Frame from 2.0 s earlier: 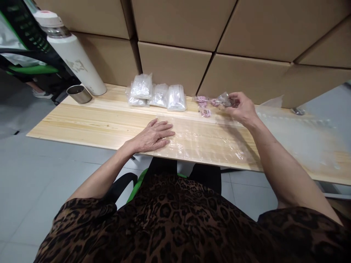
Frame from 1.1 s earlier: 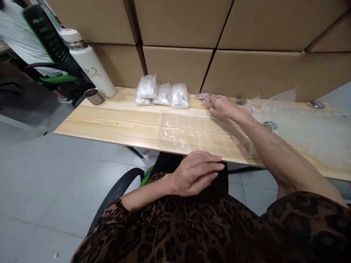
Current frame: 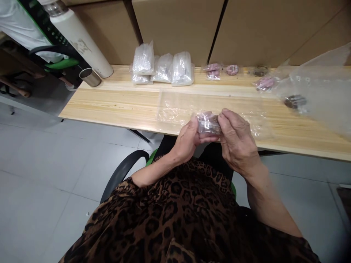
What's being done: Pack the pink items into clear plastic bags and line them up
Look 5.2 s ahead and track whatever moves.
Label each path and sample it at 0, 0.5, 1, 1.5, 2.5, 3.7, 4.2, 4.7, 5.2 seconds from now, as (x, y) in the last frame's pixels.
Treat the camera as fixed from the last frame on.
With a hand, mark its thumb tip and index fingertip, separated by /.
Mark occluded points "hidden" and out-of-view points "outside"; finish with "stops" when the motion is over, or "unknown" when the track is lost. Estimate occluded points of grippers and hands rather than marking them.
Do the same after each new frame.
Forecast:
brown item in clear wrapper: (210, 125) (210, 128) (215, 130) (209, 133) (209, 119) hidden hidden hidden hidden
pink item in clear wrapper: (206, 123) (202, 123) (212, 123) (212, 124) (220, 112) hidden hidden hidden hidden
clear plastic bag: (211, 110) (211, 110) (211, 110) (211, 110) (211, 110) (202, 108) (207, 116) (218, 115) (231, 114)
left hand: (199, 114)/(213, 115) (214, 131)/(212, 116) (212, 128)/(209, 119) (199, 127)/(206, 119) (189, 120)/(192, 106) (194, 95)/(201, 93) (200, 100)/(205, 96) (208, 92)/(209, 88) (235, 96)/(233, 94)
right hand: (221, 134)/(218, 114) (220, 144)/(218, 118) (214, 137)/(221, 129) (208, 146)/(219, 126) (209, 124)/(214, 121) (189, 96)/(201, 94) (210, 90)/(210, 89) (204, 87)/(212, 93) (231, 101)/(233, 90)

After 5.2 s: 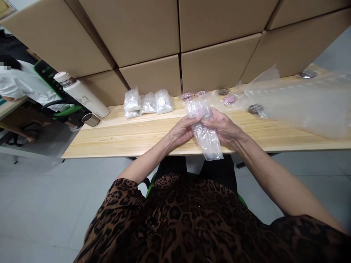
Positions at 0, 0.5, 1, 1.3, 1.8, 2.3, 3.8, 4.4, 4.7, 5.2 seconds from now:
clear plastic bag: (205, 130) (210, 133) (196, 123) (201, 127) (196, 117) (195, 111) (149, 103) (147, 99) stops
left hand: (204, 116)/(203, 114) (204, 117)/(204, 118) (190, 106)/(200, 108) (190, 110)/(197, 105) (195, 104)/(190, 105) (191, 103)/(193, 105) (159, 98)/(158, 96) (160, 98)/(154, 95) (165, 97)/(159, 85) (209, 140)/(216, 127)
right hand: (199, 121)/(201, 112) (201, 121)/(202, 112) (191, 142)/(195, 116) (199, 134)/(196, 115) (203, 124)/(205, 115) (196, 128)/(202, 128) (189, 121)/(189, 107) (230, 111)/(230, 101) (253, 112)/(260, 108) (271, 109)/(268, 116)

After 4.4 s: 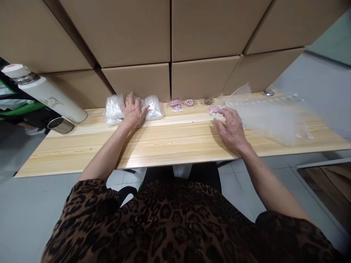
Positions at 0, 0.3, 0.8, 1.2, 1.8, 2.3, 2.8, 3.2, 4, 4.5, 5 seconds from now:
clear plastic bag: hidden hidden (271, 119) (218, 124) (186, 143) (185, 142) (190, 141) stops
pair of wrapped pink items: (177, 105) (177, 105) (177, 105) (177, 105) (177, 105) (180, 108) (176, 124) (173, 146) (180, 152) (178, 150) (178, 148)
left hand: (149, 105)/(141, 100) (155, 105)/(147, 91) (198, 150)/(204, 137) (190, 131)/(190, 125) (157, 144)/(155, 134) (157, 141)/(150, 130) (150, 149)/(148, 132) (163, 145)/(174, 143) (172, 150)/(177, 145) (176, 156)/(177, 144) (166, 152)/(168, 141)
right hand: (216, 121)/(215, 112) (233, 122)/(237, 118) (247, 121)/(244, 126) (198, 148)/(189, 147) (179, 107)/(178, 101) (178, 115)/(176, 108) (173, 126)/(173, 121) (173, 149)/(172, 141) (183, 152)/(187, 143) (177, 154)/(182, 144) (178, 147)/(181, 145)

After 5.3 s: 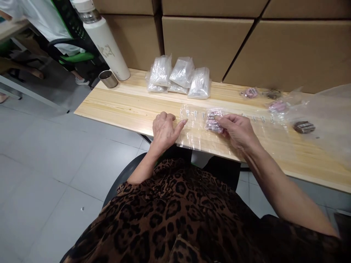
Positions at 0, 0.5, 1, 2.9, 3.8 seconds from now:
clear plastic bag: (233, 133) (234, 130) (232, 132) (238, 128) (227, 116)
pair of wrapped pink items: (215, 122) (214, 122) (236, 134) hidden hidden
left hand: (185, 120)/(175, 120) (199, 116)/(191, 122) (240, 125)/(238, 123) (246, 122)/(243, 108) (238, 108)/(234, 109)
right hand: (213, 116)/(221, 124) (207, 117)/(220, 119) (228, 117)/(229, 121) unknown

